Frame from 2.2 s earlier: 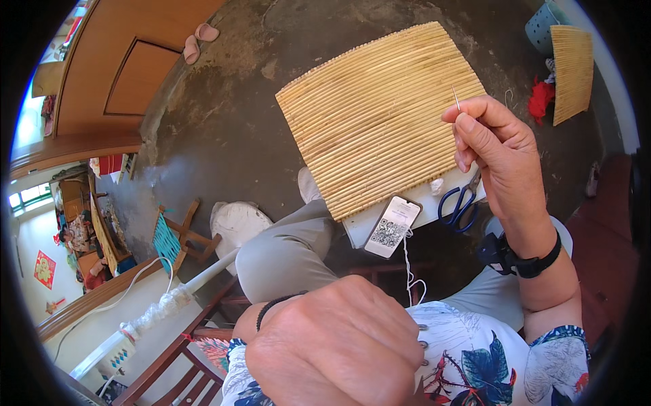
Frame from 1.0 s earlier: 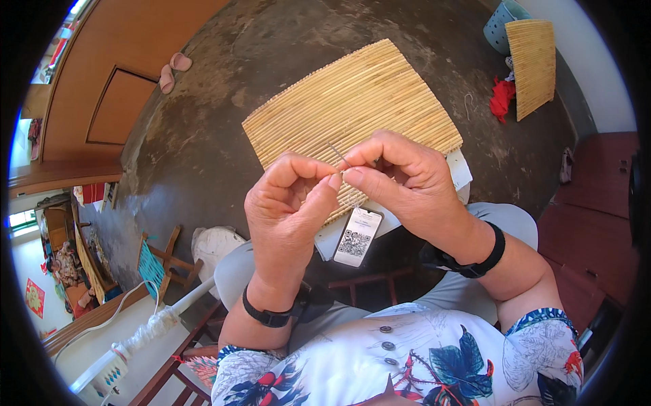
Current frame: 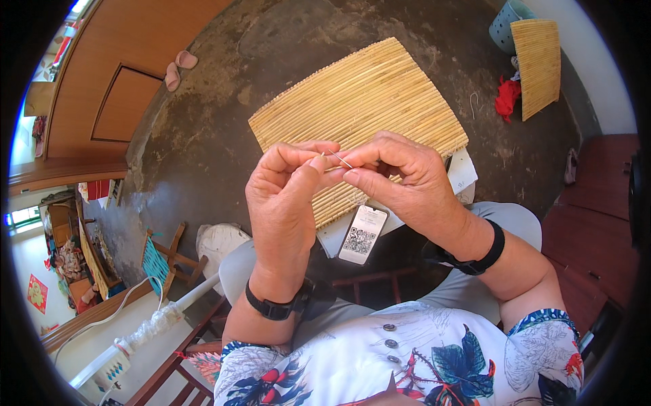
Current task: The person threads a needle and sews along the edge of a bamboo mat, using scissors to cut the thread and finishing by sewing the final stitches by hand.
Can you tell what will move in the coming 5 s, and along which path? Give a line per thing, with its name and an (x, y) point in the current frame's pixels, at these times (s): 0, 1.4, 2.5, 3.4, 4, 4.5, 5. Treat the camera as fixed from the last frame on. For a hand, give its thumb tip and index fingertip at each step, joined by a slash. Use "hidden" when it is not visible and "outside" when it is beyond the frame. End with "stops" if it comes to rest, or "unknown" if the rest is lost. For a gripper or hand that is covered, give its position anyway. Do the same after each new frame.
length of white thread: (329, 155) (333, 170) (334, 171) (335, 170) (336, 170) (384, 112) (419, 127)
left hand: (316, 160)/(318, 157) (320, 159)/(325, 159) (320, 161)/(325, 156) (320, 161)/(327, 157) (323, 147)/(329, 147) (330, 154)/(337, 159) (352, 157)/(355, 165)
right hand: (354, 175)/(349, 168) (352, 178)/(353, 174) (352, 179)/(350, 175) (359, 176)/(357, 169) (367, 171)/(365, 164) (449, 70)/(438, 75) (501, 58)/(488, 62)

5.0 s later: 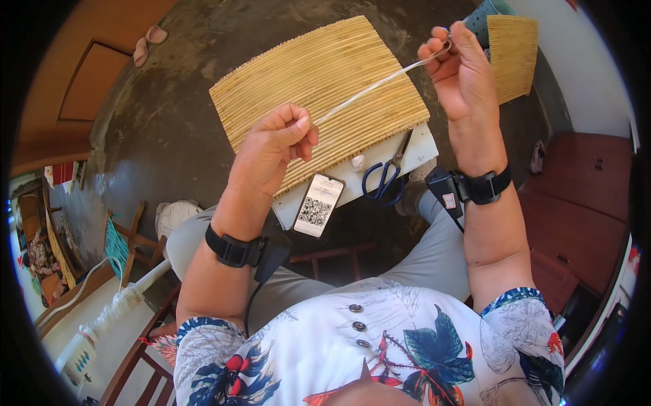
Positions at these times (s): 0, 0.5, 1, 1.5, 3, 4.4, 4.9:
steel sewing needle: hidden hidden hidden hidden hidden (437, 60) (428, 50)
length of white thread: (376, 85) (396, 104) (388, 89) (375, 83) (373, 103) (364, 114) (331, 93)
left hand: (307, 114)/(310, 122) (320, 141)/(324, 141) (272, 127)/(275, 132) (240, 114)/(245, 119) (278, 95)/(282, 100) (321, 106)/(329, 112) (249, 82)/(253, 81)
right hand: (466, 27)/(453, 31) (494, 33)/(489, 39) (526, 47)/(521, 50) (537, 56)/(531, 60) (479, 31)/(469, 40) (441, 70)/(436, 79) (432, 60)/(429, 72)

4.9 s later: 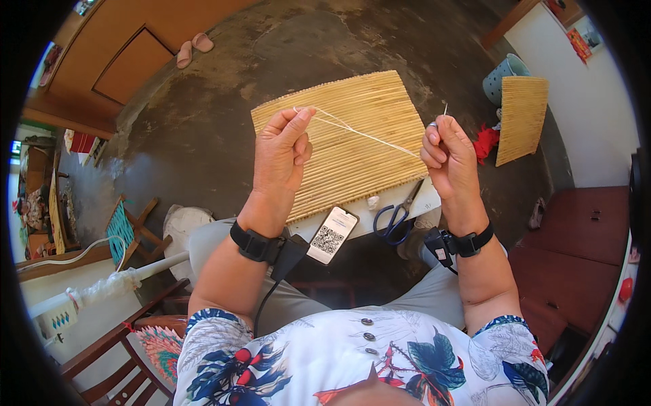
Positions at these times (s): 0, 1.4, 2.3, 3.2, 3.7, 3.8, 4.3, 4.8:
steel sewing needle: (445, 111) (400, 125) (439, 99) (455, 95) hidden hidden hidden (366, 128)
length of white thread: (366, 136) (376, 163) (398, 173) (411, 165) (405, 170) (406, 170) (415, 133) (341, 138)
left hand: (302, 113)/(305, 113) (371, 197)/(352, 202) (379, 178)/(389, 165) (380, 164)/(386, 153) (388, 184)/(387, 181) (388, 183)/(386, 182) (347, 153)/(349, 156) (326, 126)/(335, 128)
right hand: (447, 119)/(443, 129) (406, 108)/(400, 115) (445, 109)/(435, 119) (459, 105)/(449, 113) unknown

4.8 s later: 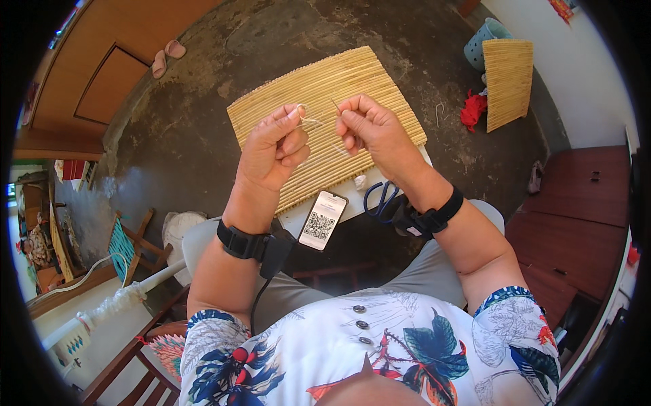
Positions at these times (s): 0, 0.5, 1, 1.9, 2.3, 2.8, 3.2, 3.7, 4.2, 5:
steel sewing needle: (337, 107) hidden hidden hidden hidden (343, 97) (347, 96) hidden hidden hidden
length of white thread: (311, 121) (307, 120) (325, 115) (335, 133) (339, 136) (335, 126) (333, 127) (331, 129) (319, 121) (335, 139)
left hand: (294, 110)/(303, 111) (288, 111)/(299, 109) (312, 119)/(319, 120) (327, 136)/(331, 140) (332, 143)/(335, 144) (327, 123)/(333, 109) (331, 128)/(335, 128) (322, 135)/(326, 136) (311, 130)/(313, 132) (321, 151)/(322, 153)
right hand: (344, 113)/(338, 110) (332, 123)/(320, 123) (332, 122)/(328, 125) (340, 117)/(335, 122) (342, 118)/(337, 126) (339, 122)/(345, 123) (338, 124)/(342, 124) (348, 114)/(340, 108) (379, 129)/(374, 109) (344, 151)/(329, 127)

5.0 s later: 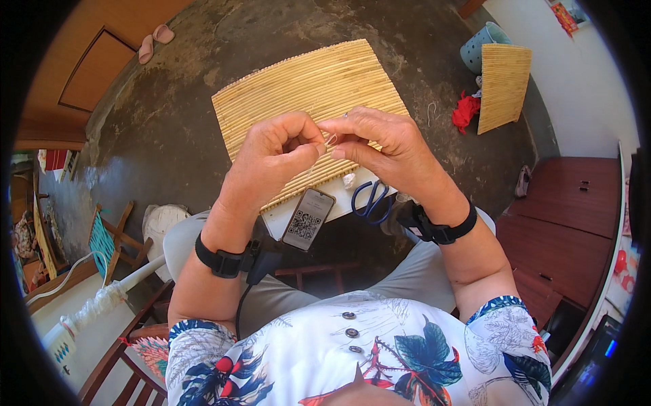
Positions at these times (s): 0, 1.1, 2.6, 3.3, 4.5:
length of white thread: (329, 139) (326, 140) (338, 131) (324, 124) (344, 129)
left hand: (312, 151)/(314, 154) (314, 131)/(313, 131) (318, 137)/(315, 138) (315, 122)/(317, 95) (336, 131)/(337, 136)
right hand: (339, 152)/(323, 126) (335, 150)/(333, 155) (355, 130)/(365, 125) (350, 121)/(360, 103) (348, 122)/(352, 123)

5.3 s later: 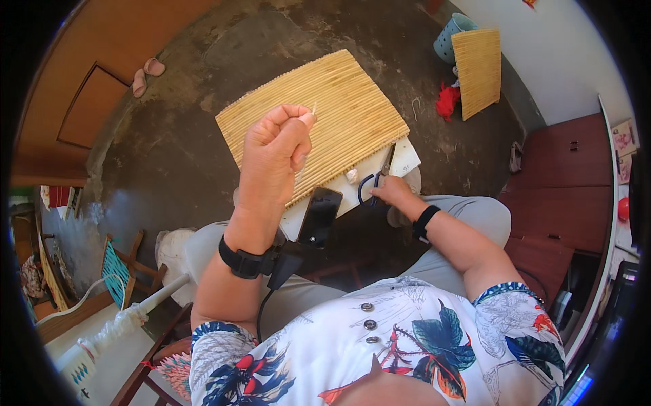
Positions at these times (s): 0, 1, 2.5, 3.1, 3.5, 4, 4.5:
length of white thread: (313, 109) (230, 331) (301, 124) (299, 153) (298, 156) (280, 166) (265, 170)
blue-handled scissors: (380, 178) (438, 125) (339, 145) (337, 150) (340, 148) (415, 148) (386, 175)
left hand: (309, 117)/(313, 118) outside (293, 132)/(296, 125) (288, 130)/(289, 127) (290, 131)/(292, 126) (252, 109)/(260, 106) (244, 110)/(251, 110)
right hand: (369, 194)/(384, 188) (419, 146)/(425, 134) (343, 185)/(360, 145) (338, 190)/(361, 162) (339, 187)/(361, 156) (407, 137)/(403, 160) (377, 183)/(385, 189)

